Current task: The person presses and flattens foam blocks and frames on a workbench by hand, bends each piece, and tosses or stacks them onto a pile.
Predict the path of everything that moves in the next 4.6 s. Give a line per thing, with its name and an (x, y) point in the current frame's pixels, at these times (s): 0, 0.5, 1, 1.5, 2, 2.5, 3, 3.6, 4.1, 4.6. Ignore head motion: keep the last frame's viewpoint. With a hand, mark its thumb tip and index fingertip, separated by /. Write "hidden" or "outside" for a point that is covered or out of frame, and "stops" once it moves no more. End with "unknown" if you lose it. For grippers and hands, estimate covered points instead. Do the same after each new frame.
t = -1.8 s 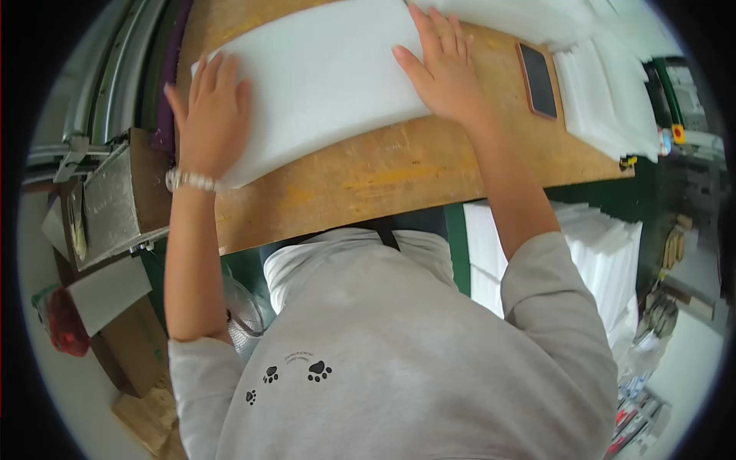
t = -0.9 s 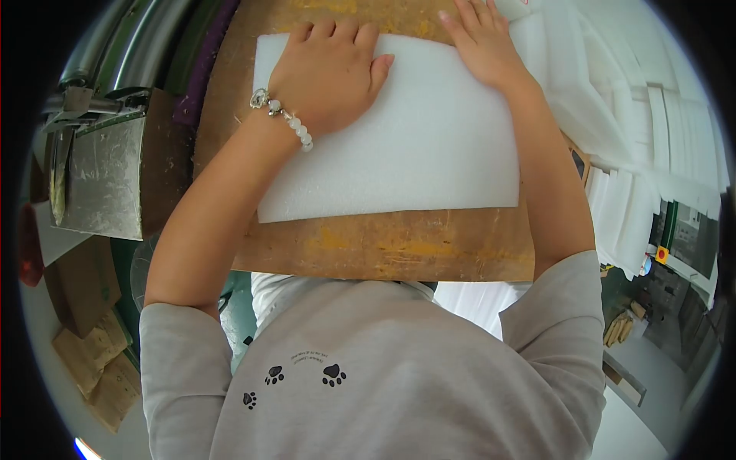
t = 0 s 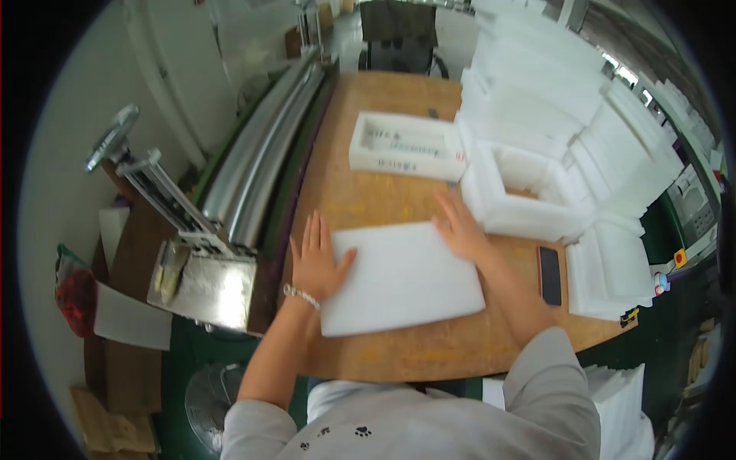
white foam block: (397, 276) (397, 276) (394, 276) (405, 303) (397, 314) (405, 313) (410, 311) (421, 302) (400, 316) (415, 315)
left hand: (351, 252)/(319, 221) (387, 284)/(367, 248) (354, 318)/(324, 283) (352, 353)/(338, 272) (369, 350)/(368, 294) (334, 356)/(335, 296) (327, 359)/(326, 300) (315, 342)/(302, 293) (318, 262)/(302, 224) (345, 321)/(350, 284)
right hand: (436, 222)/(435, 195) (418, 275)/(421, 240) (462, 290)/(480, 257) (469, 339)/(519, 237) (420, 331)/(404, 284) (468, 289)/(448, 245) (496, 308)/(484, 260) (492, 310)/(499, 263) (436, 255)/(444, 225) (465, 282)/(476, 249)

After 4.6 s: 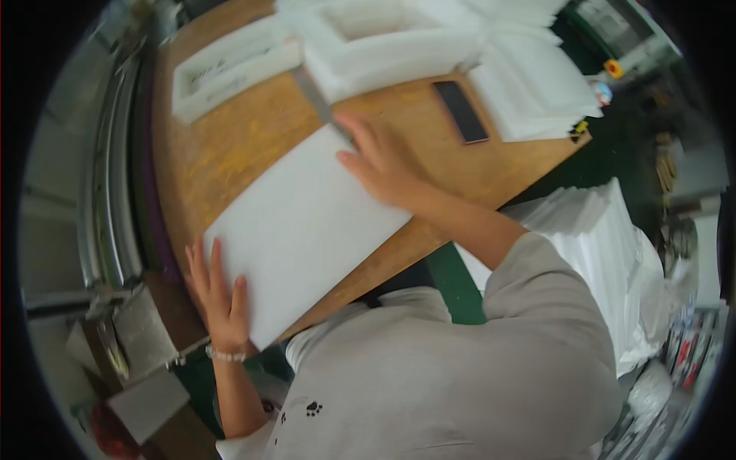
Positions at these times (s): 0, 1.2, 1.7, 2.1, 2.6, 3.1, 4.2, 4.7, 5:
white foam block: (305, 230) (262, 220) (277, 219) (277, 219) (277, 219) (277, 219) (285, 240) (303, 180) (520, 127)
left hand: (241, 281)/(219, 243) (187, 147)/(178, 140) (187, 167)/(183, 167) (180, 170)/(181, 164) (182, 145)/(181, 138) (206, 164)/(198, 148) (259, 263)/(234, 237) (264, 303)/(242, 275) (440, 215)/(422, 124)
right hand: (336, 163)/(332, 119) (193, 133)/(197, 112) (241, 111)/(226, 94) (250, 114)/(242, 98) (210, 110)/(210, 96) (224, 173)/(211, 148) (311, 224)/(294, 182) (425, 245)/(420, 184) (607, 210)/(589, 159)

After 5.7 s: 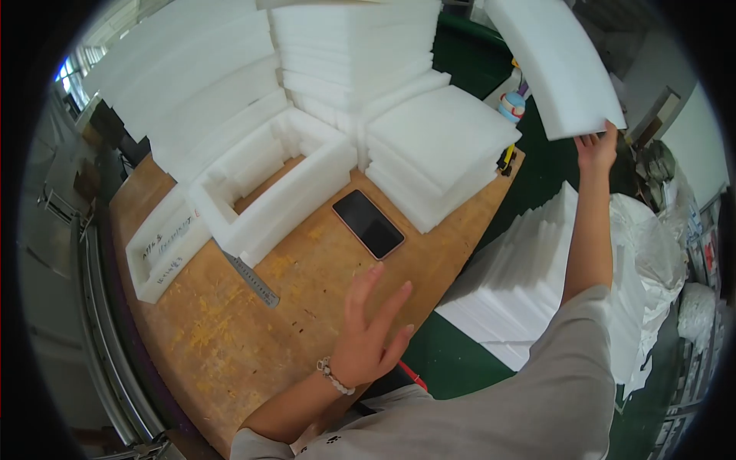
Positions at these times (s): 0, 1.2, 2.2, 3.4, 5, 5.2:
white rectangular foam frame: (268, 170) (249, 181) (137, 405) (113, 389) (88, 392) (102, 392)
left hand: (408, 332)/(411, 291) (243, 266)/(204, 237) (91, 418)/(72, 391) (124, 450)/(117, 438) (108, 446)/(101, 438) (116, 446)/(113, 439)
right hand: (605, 122)/(597, 121) (303, 194)/(272, 174) (172, 281)/(146, 292) (120, 362)/(125, 338) unknown

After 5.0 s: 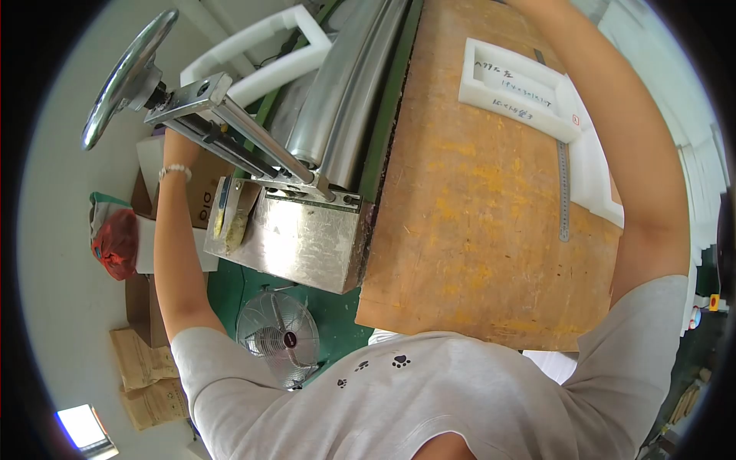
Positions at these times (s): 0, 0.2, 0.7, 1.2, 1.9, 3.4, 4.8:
white rectangular foam frame: (255, 63) (280, 80) (376, 74) (552, 92) (529, 231) stops
white foam sheet: (680, 289) (680, 289) (680, 289) (680, 289) (678, 286) (530, 206) (529, 215)
left hand: (200, 125)/(202, 112) (216, 134)/(220, 125) (172, 243)/(155, 222) (378, 382)/(374, 405) (465, 274)/(462, 230) (461, 205)/(442, 169) (449, 221)/(439, 201)
right hand: outside (445, 21)/(429, 2) (408, 114)/(394, 97) (554, 183)/(552, 160) (659, 309)/(676, 297) (609, 236)/(616, 214) (578, 249)/(581, 234)

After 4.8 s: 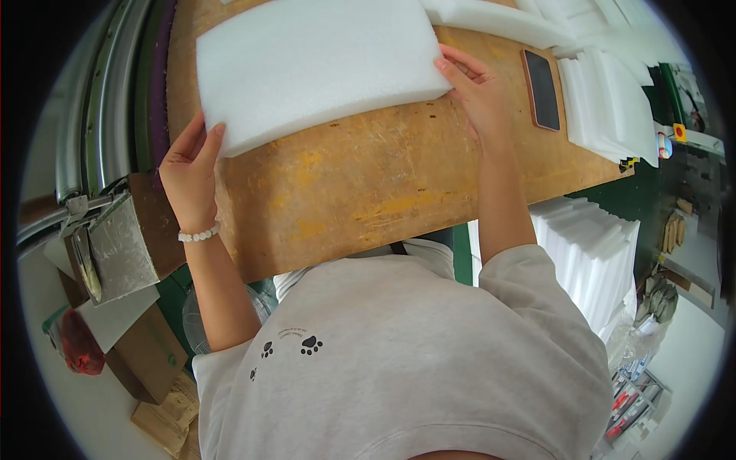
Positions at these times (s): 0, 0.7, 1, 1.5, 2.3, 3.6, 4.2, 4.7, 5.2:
white rectangular foam frame: (333, 115) (300, 99) (298, 101) (317, 100) (332, 110) (332, 95) (327, 90) (315, 93) hidden
white foam sheet: (320, 60) (270, 181) (267, 178) (304, 163) (348, 155) (356, 143) (347, 135) (329, 134) (318, 95)
left hand: (222, 133)/(207, 118) (212, 232)/(138, 164) (218, 229)/(157, 182) (215, 226)/(159, 176) (217, 216)/(190, 120) (190, 225)/(135, 147) (183, 218)/(172, 197) (212, 201)/(198, 187) (212, 134)/(207, 157)
right hand: (442, 70)/(443, 53) (502, 153)/(522, 54) (485, 141)/(498, 61) (483, 142)/(507, 37) (412, 144)/(414, 68) (490, 138)/(514, 38) (474, 120)/(513, 79) (449, 130)/(470, 103) (427, 79)/(446, 104)

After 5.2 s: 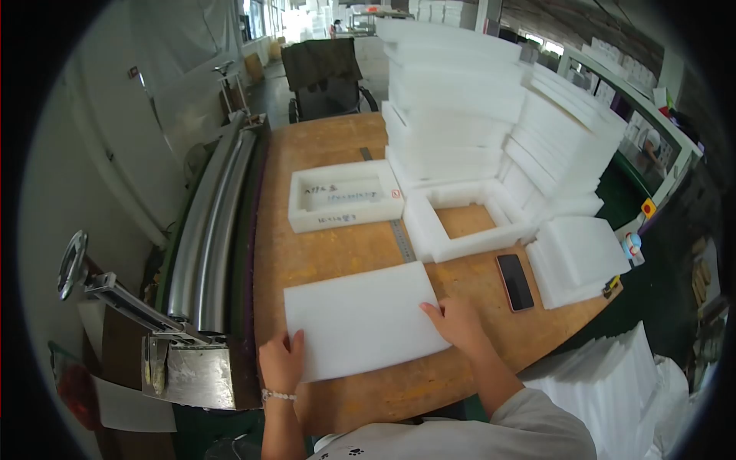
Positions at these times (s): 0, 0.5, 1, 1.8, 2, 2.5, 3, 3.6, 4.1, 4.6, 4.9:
left hand: (298, 333)/(291, 346) (295, 364)/(291, 360) (296, 361)/(281, 346) (354, 342)/(342, 311) (310, 341)/(292, 318) (296, 353)/(279, 335) (305, 366)/(294, 350) (332, 337)/(302, 311) (337, 305)/(327, 276) (324, 322)/(301, 299) (316, 342)/(295, 317)
right hand: (426, 308)/(441, 320) (415, 316)/(421, 285) (302, 350)/(299, 321) (398, 328)/(396, 296) (406, 323)/(405, 293) (416, 327)/(418, 295) (263, 313)/(266, 279) (340, 257)/(338, 234) (352, 279)/(346, 252) (393, 334)/(387, 306) (408, 330)/(405, 300)

